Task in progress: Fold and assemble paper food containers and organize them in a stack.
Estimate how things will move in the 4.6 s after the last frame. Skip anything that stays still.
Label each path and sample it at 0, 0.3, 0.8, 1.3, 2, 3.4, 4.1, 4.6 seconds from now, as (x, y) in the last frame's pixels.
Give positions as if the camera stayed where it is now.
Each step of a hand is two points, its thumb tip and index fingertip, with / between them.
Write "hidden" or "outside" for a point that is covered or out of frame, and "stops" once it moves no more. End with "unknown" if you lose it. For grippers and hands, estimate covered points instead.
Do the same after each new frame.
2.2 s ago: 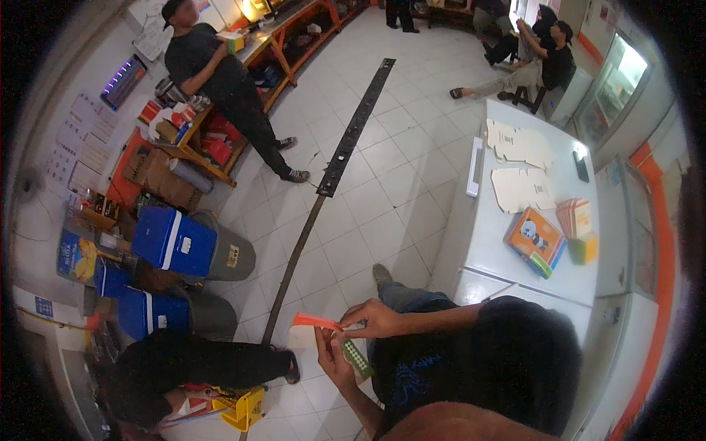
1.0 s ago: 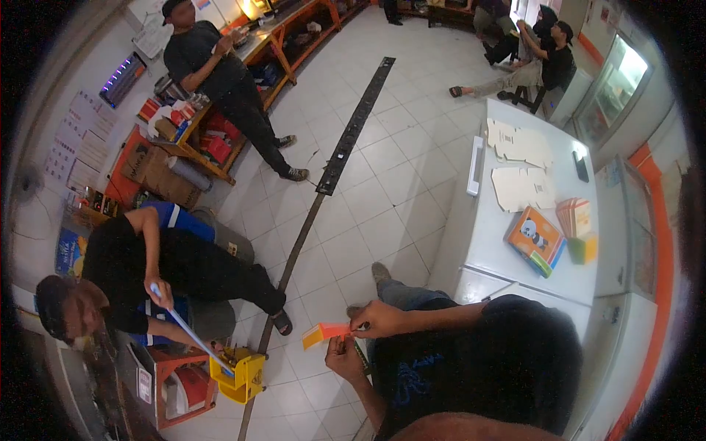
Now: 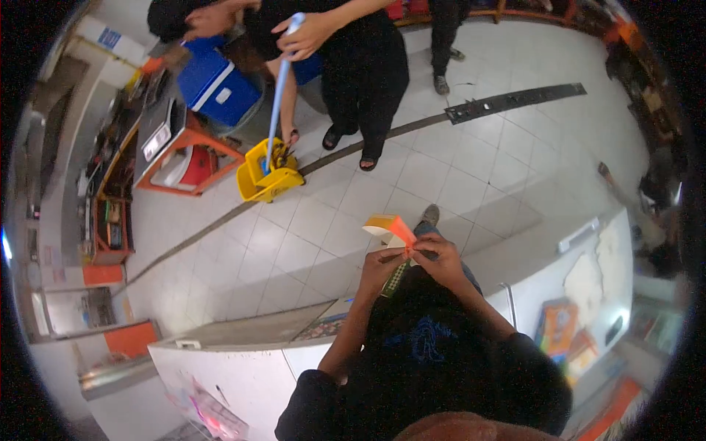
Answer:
orange, green and white paper food container: (395, 240) (399, 239) (392, 245) (354, 258) (334, 239) (344, 228) (370, 225) (372, 243)
left hand: (407, 256)/(407, 252) (413, 251)/(414, 248) (407, 255)/(407, 252) (369, 263)/(371, 254) (351, 260)/(350, 246) (327, 248)/(337, 242) (342, 234)/(347, 227) (369, 280)/(370, 252)
right hand: (412, 256)/(413, 249) (420, 254)/(420, 247) (415, 256)/(415, 248) (381, 274)/(375, 266) (363, 266)/(349, 256) (338, 263)/(378, 213) (389, 235)/(391, 222) (388, 233)/(390, 215)

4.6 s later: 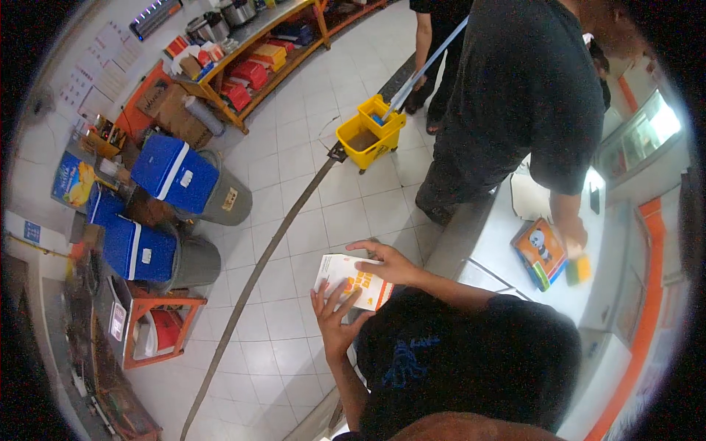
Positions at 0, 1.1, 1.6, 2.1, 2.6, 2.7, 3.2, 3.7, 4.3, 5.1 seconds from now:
orange, green and white paper food container: (353, 282) (365, 324) (373, 327) (365, 315) (350, 302) (352, 299) (338, 264) (346, 285) (357, 309) (337, 260)
left hand: (373, 311)/(357, 289) (311, 304)/(331, 304) (317, 300)/(332, 311) (315, 303)/(326, 303) (326, 300)/(330, 300) (335, 302)/(337, 299) (330, 311)/(323, 291) (367, 325)/(327, 293) (352, 315)/(324, 287) (354, 301)/(319, 283)
right hand: (359, 266)/(350, 252) (347, 283)/(355, 288) (346, 281)/(350, 286) (356, 283)/(357, 284) (365, 286)/(359, 284) (365, 283)/(358, 281) (361, 261)/(356, 263) (358, 264)/(355, 280) (361, 271)/(357, 285) (366, 266)/(350, 252)

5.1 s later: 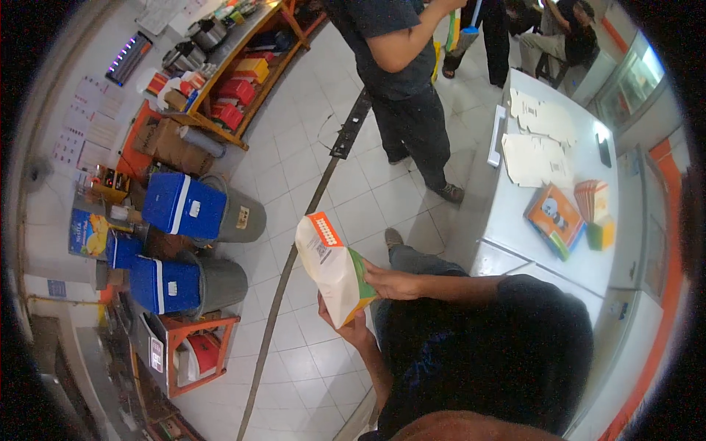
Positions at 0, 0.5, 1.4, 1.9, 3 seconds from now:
orange, green and white paper food container: (336, 270) (437, 165) (605, 213) (589, 210) (595, 204)
left hand: (358, 310)/(324, 295) (373, 284)/(353, 270) (372, 266)/(364, 256) (379, 264)/(372, 253) (360, 276)/(355, 271)
right hand: (364, 273)/(350, 259) (460, 197)/(460, 173) (603, 240)/(613, 218) (586, 227)/(590, 216) (592, 183)/(598, 174)

